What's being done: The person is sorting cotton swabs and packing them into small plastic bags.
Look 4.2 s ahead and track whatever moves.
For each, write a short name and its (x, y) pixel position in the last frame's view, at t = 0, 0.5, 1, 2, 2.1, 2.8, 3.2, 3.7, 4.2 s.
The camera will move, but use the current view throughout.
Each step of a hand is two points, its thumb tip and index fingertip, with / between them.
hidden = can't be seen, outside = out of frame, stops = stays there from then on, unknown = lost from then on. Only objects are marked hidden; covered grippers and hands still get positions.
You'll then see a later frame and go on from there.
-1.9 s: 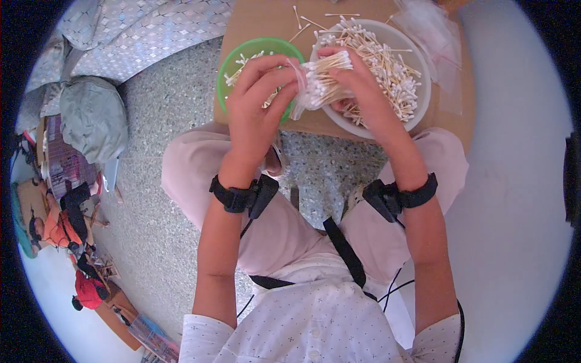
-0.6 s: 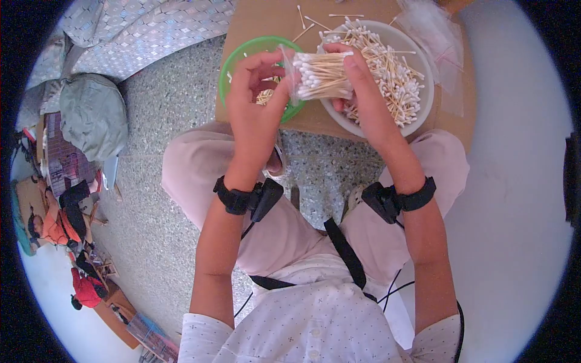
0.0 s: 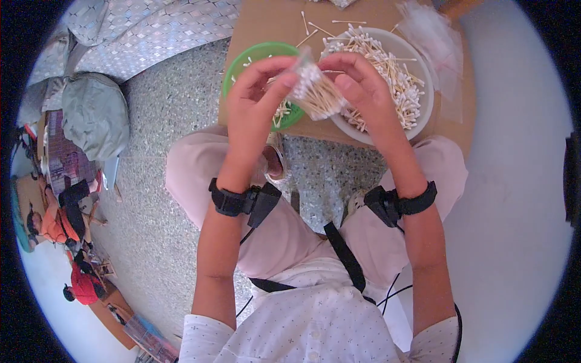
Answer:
small clear zip bag of cotton swabs: (317, 91) (314, 74) (311, 82) (313, 92) (313, 93) (318, 106) (319, 107) (320, 112) (322, 111)
left hand: (290, 78)/(288, 63) (288, 78)/(291, 68) (277, 71)/(275, 67) (299, 86)/(294, 81) (294, 82)/(288, 78) (304, 92)/(301, 77) (305, 91)/(303, 79) (308, 93)/(303, 85) (307, 94)/(301, 87)
right hand: (328, 82)/(325, 64) (324, 75)/(322, 57) (319, 81)/(320, 65) (321, 83)/(322, 71) (321, 84)/(320, 73) (328, 82)/(325, 75) (327, 83)/(329, 74) (322, 89)/(325, 79) (326, 88)/(327, 80)

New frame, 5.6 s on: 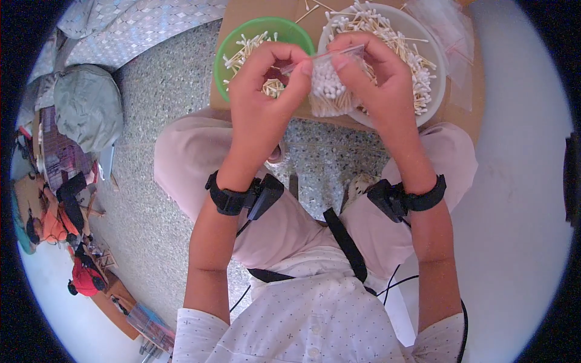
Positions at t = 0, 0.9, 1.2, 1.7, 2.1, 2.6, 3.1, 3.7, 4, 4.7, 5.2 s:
small clear zip bag of cotton swabs: (332, 86) (338, 84) (338, 85) (335, 85) (334, 86) (335, 97) (338, 87) (350, 69) (359, 64) (364, 66) (347, 81)
left hand: (308, 66)/(301, 61) (310, 65)/(306, 58) (312, 68)/(306, 60) (318, 70)/(313, 56) (320, 70)/(313, 58) (316, 68)/(312, 62) (327, 68)/(319, 63) (342, 53)/(336, 50) (355, 49)/(346, 44) (361, 49)/(356, 45) (340, 62)/(338, 55)
right hand: (335, 61)/(335, 52) (344, 58)/(338, 49) (339, 64)/(339, 51) (337, 62)/(335, 55) (335, 63)/(334, 56) (329, 69)/(330, 63) (340, 65)/(338, 61) (352, 48)/(350, 48) (361, 40)/(361, 44) (366, 44)/(367, 48) (349, 59)/(349, 55)

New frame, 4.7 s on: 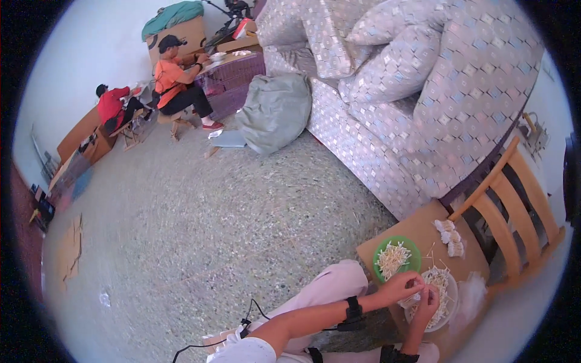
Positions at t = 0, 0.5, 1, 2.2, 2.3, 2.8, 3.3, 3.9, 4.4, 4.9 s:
small clear zip bag of cotton swabs: (413, 298) (402, 297) (416, 302) (411, 301) (413, 299) (411, 308) (410, 304) (424, 305) (419, 306) (421, 287)
left hand: (422, 289)/(421, 285) (409, 287)/(411, 283) (414, 291)/(416, 288) (409, 290)/(409, 290) (409, 284)/(408, 285) (411, 296)/(414, 293) (406, 296)/(405, 293) (406, 293)/(408, 289) (413, 302)/(423, 296) (411, 281)/(413, 276)
right hand: (425, 289)/(422, 291) (413, 289)/(414, 287) (426, 301)/(426, 301) (416, 301)/(417, 297) (424, 302)/(424, 298) (419, 304)/(419, 301) (420, 295)/(417, 293) (443, 299)/(440, 294) (443, 295)/(437, 287) (427, 292)/(430, 279)

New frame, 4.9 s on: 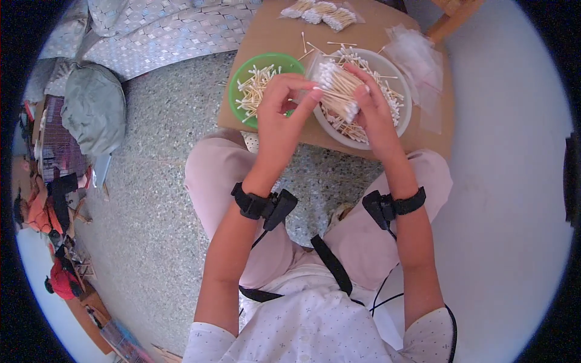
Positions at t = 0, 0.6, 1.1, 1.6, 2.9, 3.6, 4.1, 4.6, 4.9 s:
small clear zip bag of cotton swabs: (337, 90) (338, 89) (334, 115) (333, 119) (285, 25) (312, 88) (387, 96) (408, 118) (403, 115)
left hand: (315, 96)/(313, 87) (312, 99)/(299, 73) (309, 103)/(316, 84) (297, 98)/(319, 93) (289, 15)/(293, 12) (285, 51)/(300, 46) (320, 69)/(330, 71) (311, 61)/(323, 61) (288, 60)/(292, 42)
right hand: (351, 90)/(342, 70) (366, 86)/(347, 75) (362, 95)/(338, 77) (373, 91)/(350, 67) (332, 107)/(336, 90) (308, 128)/(326, 87) (360, 105)/(387, 71) (395, 124)/(412, 100) (387, 123)/(409, 98)

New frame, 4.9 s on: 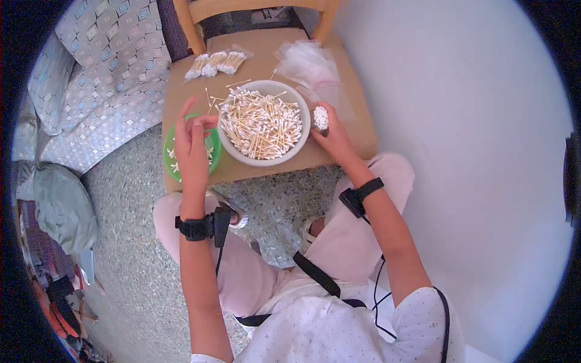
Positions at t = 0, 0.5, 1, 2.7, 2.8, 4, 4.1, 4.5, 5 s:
small clear zip bag of cotton swabs: (320, 119) hidden hidden (294, 217) (293, 215) (292, 209) (290, 206) (283, 212) (294, 213)
left hand: (200, 118)/(199, 101) (341, 146)/(323, 100) (330, 150)/(320, 112) (303, 228)/(273, 200) (304, 230)/(273, 203) (276, 202)/(277, 192) (272, 201)/(279, 191) (265, 203)/(279, 196) (274, 206)/(287, 196)
right hand: (309, 133)/(320, 102) (305, 130)/(317, 110) (300, 127)/(312, 105) (301, 200)/(285, 199) (300, 200)/(284, 200) (302, 195)/(297, 185) (307, 190)/(303, 176) (290, 201)/(281, 185) (312, 189)/(315, 168)

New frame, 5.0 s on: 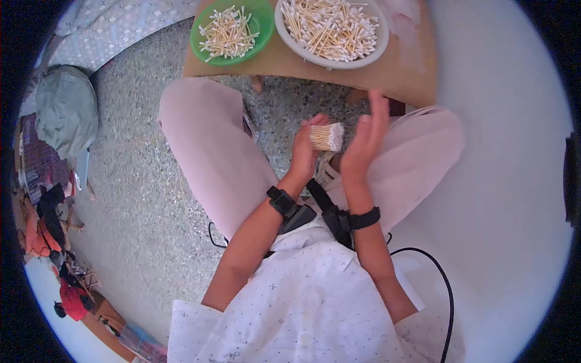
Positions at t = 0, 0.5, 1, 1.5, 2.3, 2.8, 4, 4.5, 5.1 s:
small clear zip bag of cotton swabs: (326, 137) (312, 138) (327, 124) (333, 118) (335, 127) (330, 138) (249, 27) outside outside
left hand: (306, 122)/(322, 117) (295, 125)/(310, 118) (298, 120)/(300, 106) (320, 126)/(315, 121) (323, 134)/(320, 128) (316, 146)/(316, 138) (248, 41)/(213, 8) outside outside
right hand: (362, 115)/(372, 95) (314, 126)/(315, 107) (341, 118)/(336, 109) (343, 116)/(349, 103) (359, 117)/(345, 108) (347, 116)/(332, 117) (400, 58)/(386, 47) (369, 27)/(379, 6) (380, 14)/(383, 9)

